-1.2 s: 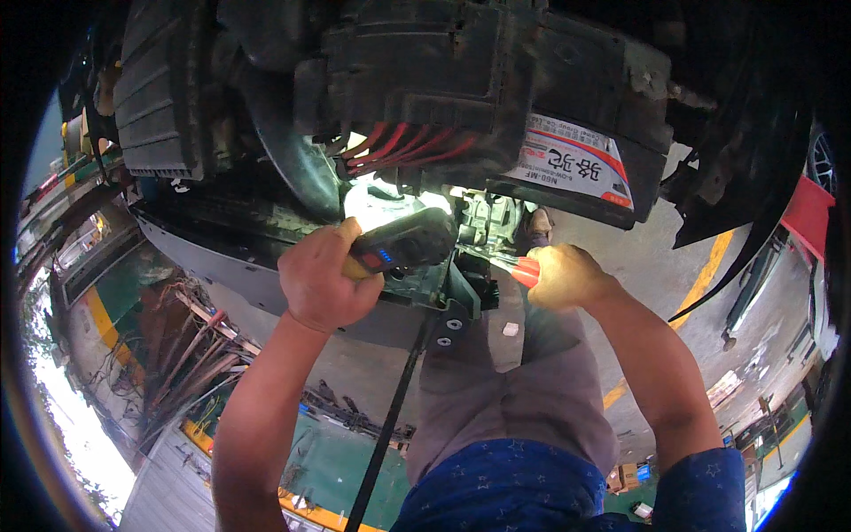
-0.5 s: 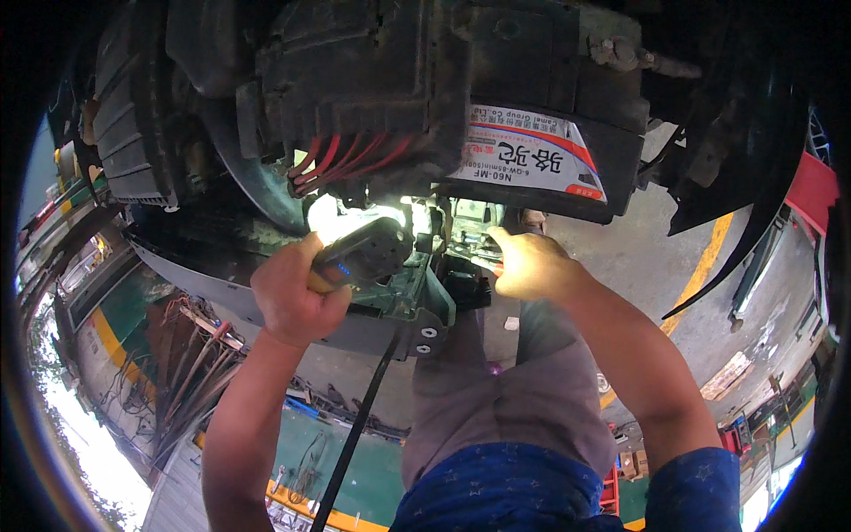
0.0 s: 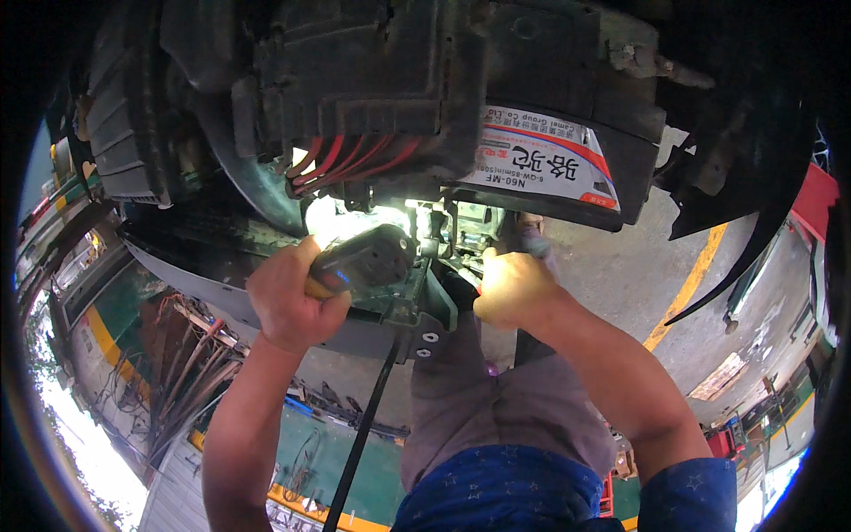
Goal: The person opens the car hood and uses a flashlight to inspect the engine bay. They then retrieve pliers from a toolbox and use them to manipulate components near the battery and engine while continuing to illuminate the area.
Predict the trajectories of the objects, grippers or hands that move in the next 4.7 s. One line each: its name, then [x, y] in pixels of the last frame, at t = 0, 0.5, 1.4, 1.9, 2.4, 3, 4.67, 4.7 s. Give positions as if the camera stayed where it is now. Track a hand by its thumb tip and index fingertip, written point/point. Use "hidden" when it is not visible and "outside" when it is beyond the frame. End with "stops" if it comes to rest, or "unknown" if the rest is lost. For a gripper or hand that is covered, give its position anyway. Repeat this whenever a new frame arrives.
black and yellow flashlight: [359, 262] [360, 267] [365, 266] [371, 263] [370, 260] [373, 258] [326, 264] [326, 262]
red-handled pliers: [472, 275] [474, 276] [490, 260] [498, 254] [485, 257] [490, 267] [520, 287] [523, 289]
left hand: [334, 277]/[320, 240] [333, 281]/[322, 242] [336, 279]/[321, 243] [337, 281]/[323, 238] [338, 281]/[321, 239] [337, 280]/[322, 236] [322, 277]/[300, 237] [322, 277]/[298, 237]
right hand: [493, 296]/[501, 277] [495, 295]/[500, 282] [506, 281]/[510, 268] [516, 273]/[511, 259] [511, 282]/[519, 274] [502, 290]/[502, 256] [527, 327]/[534, 272] [529, 328]/[537, 272]

